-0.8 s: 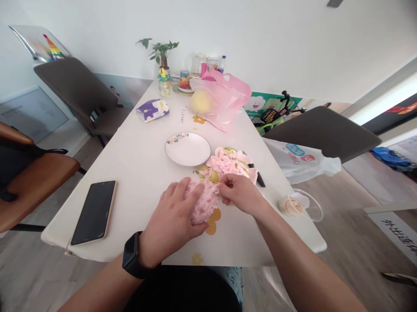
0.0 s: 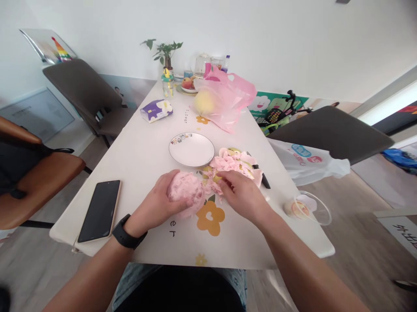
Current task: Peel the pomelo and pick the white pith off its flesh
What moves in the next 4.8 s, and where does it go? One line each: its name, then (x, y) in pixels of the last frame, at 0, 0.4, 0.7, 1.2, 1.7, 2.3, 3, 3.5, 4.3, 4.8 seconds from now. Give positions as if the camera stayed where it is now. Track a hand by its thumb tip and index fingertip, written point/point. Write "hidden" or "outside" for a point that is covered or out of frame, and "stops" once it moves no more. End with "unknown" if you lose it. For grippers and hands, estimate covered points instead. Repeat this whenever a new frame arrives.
peeled pink pomelo: (186, 192) (179, 191) (178, 191) (176, 190) (176, 192) (178, 193) (177, 192) (176, 191) (180, 194) (179, 193)
left hand: (190, 200)/(178, 171) (179, 185)/(176, 168) (178, 186)/(175, 169) (175, 183)/(175, 169) (175, 187)/(174, 170) (177, 189)/(175, 170) (175, 188)/(175, 170) (173, 185)/(174, 169) (179, 194)/(176, 171) (177, 192)/(176, 170)
right hand: (221, 180)/(215, 178) (201, 193)/(197, 186) (198, 193)/(197, 191) (194, 191)/(193, 181) (193, 197)/(195, 189) (195, 201)/(200, 204) (194, 202)/(197, 207) (199, 184)/(196, 189) (198, 198)/(203, 194) (201, 198)/(201, 195)

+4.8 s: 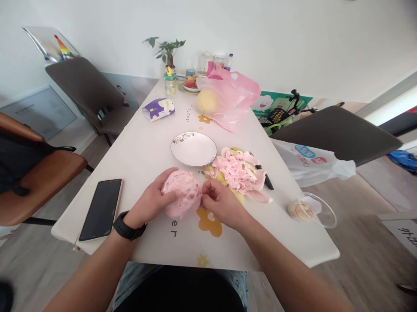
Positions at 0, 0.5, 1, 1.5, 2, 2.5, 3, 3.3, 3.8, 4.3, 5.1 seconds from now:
left hand: (180, 191)/(178, 170) (180, 193)/(179, 170) (180, 195)/(180, 171) (180, 194)/(180, 172) (175, 182)/(177, 168) (175, 182)/(177, 168) (174, 179)/(177, 166) (174, 178)/(177, 166) (176, 182)/(176, 166) (176, 183)/(176, 167) (174, 180)/(176, 166)
right hand: (203, 198)/(204, 195) (200, 194)/(199, 193) (203, 197)/(203, 195) (206, 195)/(207, 194) (195, 200)/(193, 189) (196, 197)/(197, 197) (200, 189)/(210, 197) (200, 179)/(201, 181) (199, 185)/(201, 185) (200, 182)/(201, 186) (201, 191)/(197, 188)

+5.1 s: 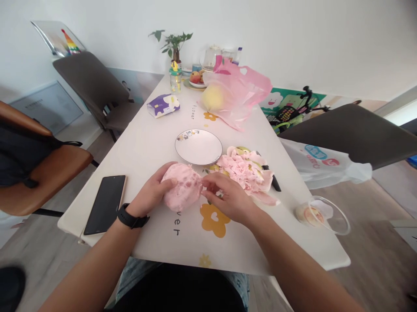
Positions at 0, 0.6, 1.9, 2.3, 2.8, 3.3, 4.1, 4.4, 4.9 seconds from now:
left hand: (177, 178)/(179, 164) (177, 174)/(182, 164) (177, 175)/(182, 164) (177, 174)/(180, 163) (177, 173)/(182, 163) (176, 173)/(180, 164) (176, 172)/(180, 162) (175, 172)/(180, 164) (179, 167)/(180, 165)
right hand: (204, 191)/(200, 187) (203, 194)/(203, 197) (200, 196)/(201, 192) (200, 195)/(202, 195) (202, 195)/(201, 191) (201, 193)/(200, 194) (200, 195)/(201, 198) (207, 205)/(208, 210) (235, 175)/(236, 183)

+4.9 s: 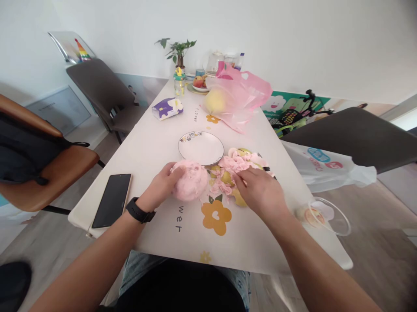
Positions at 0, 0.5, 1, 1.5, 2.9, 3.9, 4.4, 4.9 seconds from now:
peeled pink pomelo: (190, 180) (190, 178) (191, 184) (196, 190) (211, 200) (213, 202) stops
right hand: (236, 175)/(237, 183) (197, 195)/(202, 171) (200, 200)/(205, 171) (214, 191)/(209, 183) (228, 200)/(225, 201) (223, 204)/(226, 210) (224, 182)/(231, 187) (233, 176)/(237, 188)

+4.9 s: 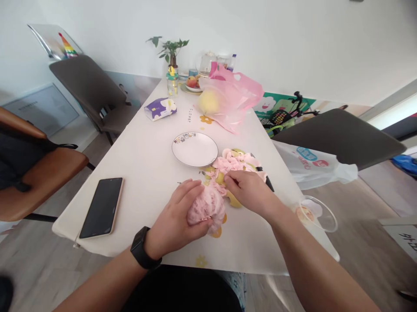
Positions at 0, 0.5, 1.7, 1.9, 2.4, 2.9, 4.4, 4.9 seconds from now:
left hand: (205, 219)/(206, 188) (209, 214)/(209, 184) (213, 216)/(216, 187) (211, 216)/(216, 187) (211, 219)/(215, 189) (194, 214)/(195, 183) (202, 217)/(206, 188) (202, 212)/(204, 184)
right hand: (227, 177)/(231, 190) (213, 203)/(210, 199) (222, 199)/(223, 201) (222, 195)/(225, 201) (222, 193)/(224, 202) (236, 184)/(231, 183) (224, 217)/(227, 206) (223, 211)/(224, 202)

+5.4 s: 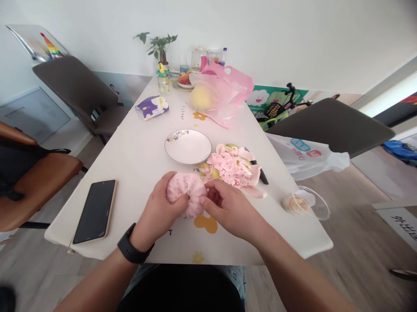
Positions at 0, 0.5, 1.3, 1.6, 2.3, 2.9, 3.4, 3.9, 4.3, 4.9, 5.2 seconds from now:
peeled pink pomelo: (187, 194) (196, 196) (195, 197) (195, 197) (193, 197) (190, 198) (176, 196) (180, 194) (187, 195) stops
left hand: (182, 195)/(177, 174) (197, 204)/(189, 176) (193, 205)/(186, 177) (194, 205)/(187, 177) (191, 205)/(185, 177) (185, 206)/(181, 178) (169, 202)/(162, 178) (174, 199)/(166, 178) (185, 204)/(174, 181) stops
right hand: (202, 199)/(205, 197) (211, 205)/(218, 209) (211, 205)/(212, 207) (209, 203)/(212, 207) (210, 203)/(210, 200) (216, 187)/(218, 194) (228, 173)/(225, 174) (196, 199)/(197, 185) (202, 204)/(203, 202) (205, 198)/(200, 195) (199, 204)/(200, 197)

